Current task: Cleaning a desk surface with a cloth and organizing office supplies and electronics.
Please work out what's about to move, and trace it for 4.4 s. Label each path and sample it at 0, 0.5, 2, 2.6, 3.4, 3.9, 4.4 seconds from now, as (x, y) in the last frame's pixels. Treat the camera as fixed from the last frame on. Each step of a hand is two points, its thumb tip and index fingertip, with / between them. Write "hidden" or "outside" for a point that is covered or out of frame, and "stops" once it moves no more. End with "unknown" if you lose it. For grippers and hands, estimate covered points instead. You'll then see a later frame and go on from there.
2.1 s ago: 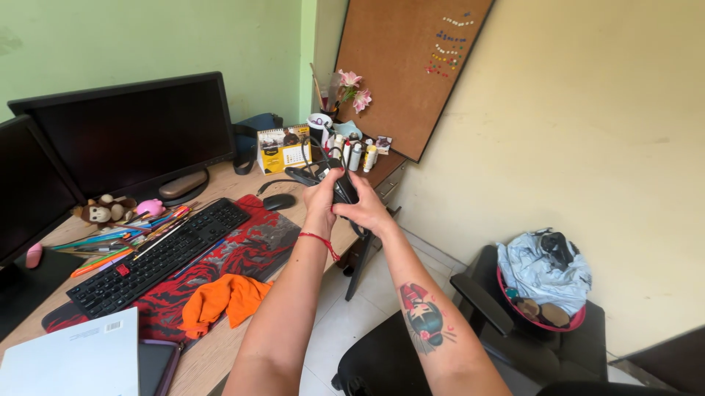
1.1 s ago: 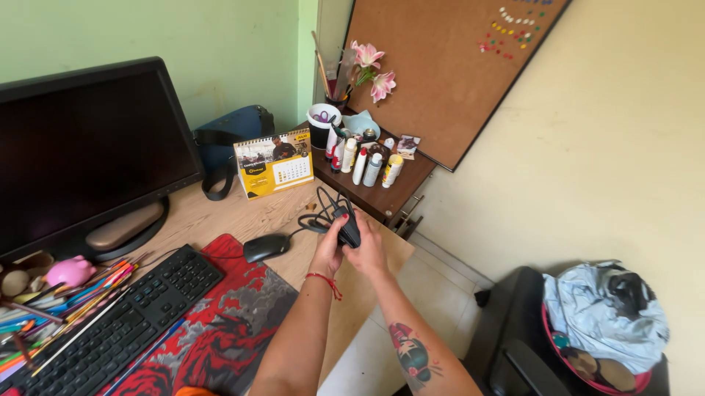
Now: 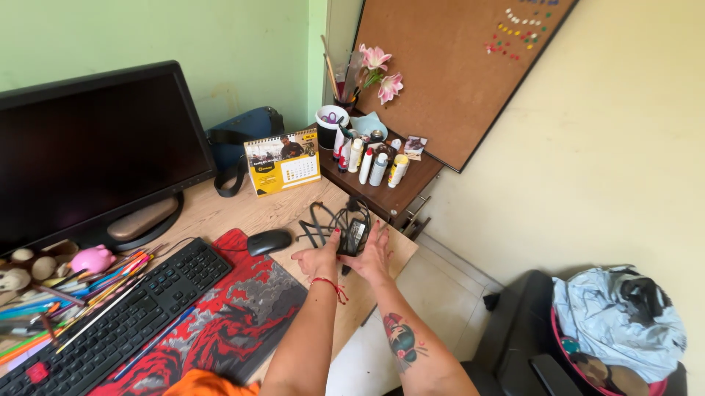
black office chair: (542, 378) (542, 378) (542, 378) (542, 378) outside outside outside
left hand: (340, 233)/(289, 258) (372, 303)/(322, 286) outside outside outside outside outside
right hand: (336, 260)/(382, 220) (372, 328)/(412, 282) outside outside outside outside outside

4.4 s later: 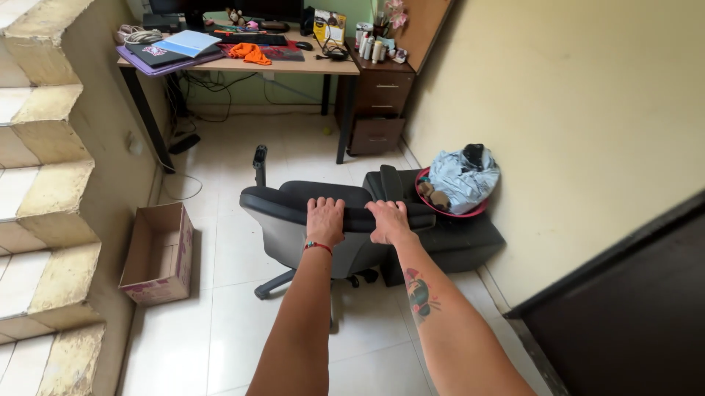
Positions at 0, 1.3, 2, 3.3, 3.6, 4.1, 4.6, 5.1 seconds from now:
black office chair: (336, 236) outside outside (489, 344) (505, 335) (494, 321) (479, 322) (479, 322)
left hand: (338, 233)/(339, 208) outside outside (573, 374)/(586, 357) (606, 357)/(609, 337) (589, 371)/(609, 332) (419, 288)/(429, 249) (354, 207)/(365, 169)
right hand: (377, 237)/(368, 209) outside outside outside/(652, 359) (597, 357)/(617, 327) (619, 345)/(618, 305) (454, 275)/(453, 243) (391, 212)/(391, 185)

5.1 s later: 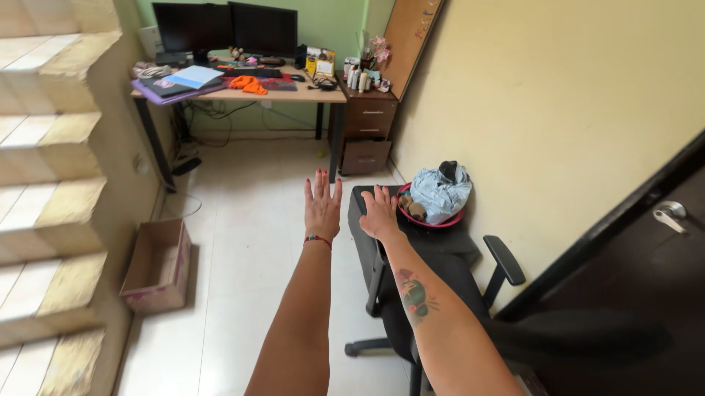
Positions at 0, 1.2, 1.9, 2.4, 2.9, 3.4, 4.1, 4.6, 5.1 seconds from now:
shallow brown drawer with small supplies: (368, 130) (368, 130) (368, 130) (368, 130) (368, 130) (368, 130) (370, 133) (377, 142) (376, 145)
left hand: (327, 212)/(337, 178) (344, 100)/(349, 82) (362, 102)/(365, 88) (367, 117)/(371, 105) (361, 150)/(366, 140) (366, 148)/(369, 138) (362, 145)/(364, 136) (369, 147)/(369, 147) (372, 149)/(372, 149)
right hand: (364, 218)/(364, 193) (350, 109)/(354, 90) (365, 105)/(368, 90) (370, 122)/(374, 108) (364, 151)/(370, 141) (369, 152)/(374, 141) (367, 149)/(368, 143) (379, 156)/(381, 153) (381, 149)/(384, 149)

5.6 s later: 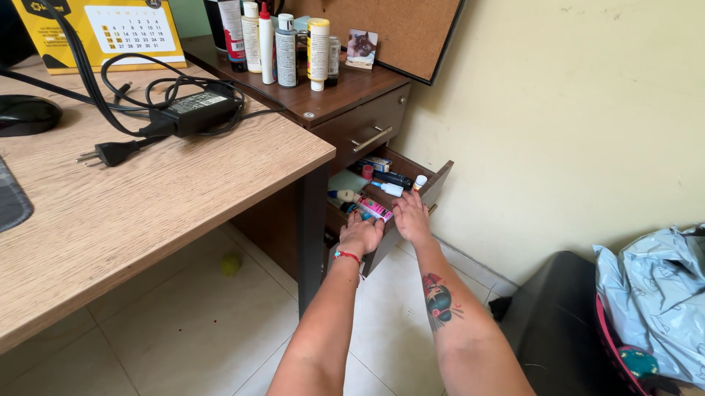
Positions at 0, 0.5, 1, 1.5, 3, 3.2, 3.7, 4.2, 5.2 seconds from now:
shallow brown drawer with small supplies: (412, 211) (414, 209) (402, 199) (382, 177) (369, 179) stops
deep brown drawer with notebooks: (332, 255) (332, 255) (332, 255) (389, 217) (425, 264) (419, 267) stops
left hand: (380, 219)/(372, 216) (389, 219)/(387, 214) (380, 208)/(379, 197) (357, 189)/(356, 159) (402, 246)/(400, 227) (397, 205)/(396, 184) (385, 128)/(383, 98) (269, 52)/outside (191, 167)/(155, 129)
right hand: (395, 207)/(392, 202) (398, 205)/(411, 186) (388, 193)/(408, 178) (359, 227)/(366, 199) (407, 252)/(404, 230) (401, 213)/(401, 185) (388, 116)/(387, 94) (266, 102)/(279, 72) (214, 142)/(261, 127)

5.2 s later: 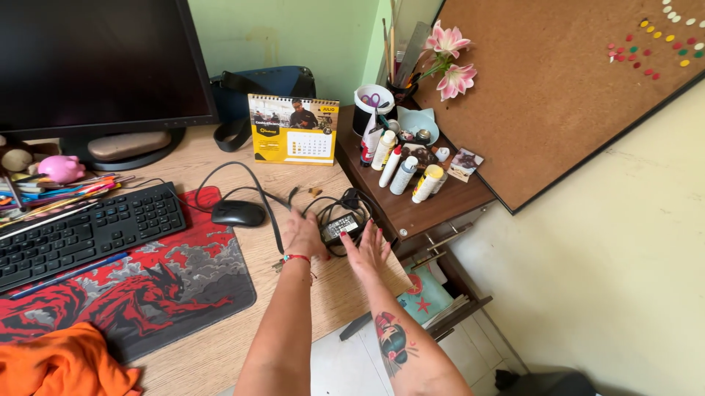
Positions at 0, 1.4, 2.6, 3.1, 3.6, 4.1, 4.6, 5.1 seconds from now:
black power adapter with cable: (343, 227) (576, 277) (466, 291) (457, 283) (457, 293) (456, 293) (454, 293) (451, 286)
left hand: (325, 261)/(308, 218) (546, 294)/(544, 266) (451, 299)/(447, 283) (441, 292)/(440, 281) (431, 297)/(417, 283) (430, 277)/(430, 271) (445, 297)/(428, 280) (443, 291)/(435, 283)
right hand: (341, 235)/(373, 220) (568, 271)/(579, 259) (461, 294)/(471, 282) (445, 296)/(450, 282) (440, 300)/(443, 290) (427, 314)/(435, 297) (454, 322)/(471, 306) (460, 307)/(483, 317)

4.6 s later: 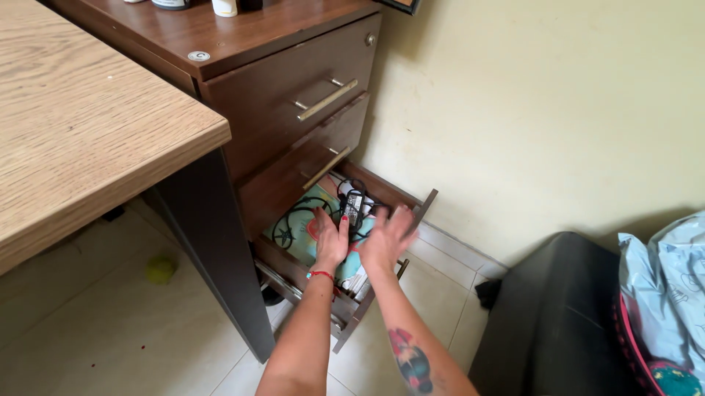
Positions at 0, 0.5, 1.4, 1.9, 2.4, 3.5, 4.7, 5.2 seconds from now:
black power adapter with cable: (352, 205) (343, 194) hidden hidden hidden hidden hidden hidden
deep brown drawer with notebooks: (389, 267) (379, 252) (330, 218) (333, 219) (315, 193) stops
left hand: (344, 217)/(316, 207) (337, 209)/(324, 206) (314, 215)/(307, 177) (318, 204)/(308, 173) (361, 185)/(362, 142) unknown
right hand: (366, 241)/(379, 208) (367, 218)/(403, 220) (335, 203)/(338, 200) (352, 205)/(357, 196) (381, 174)/(393, 162) outside outside unknown

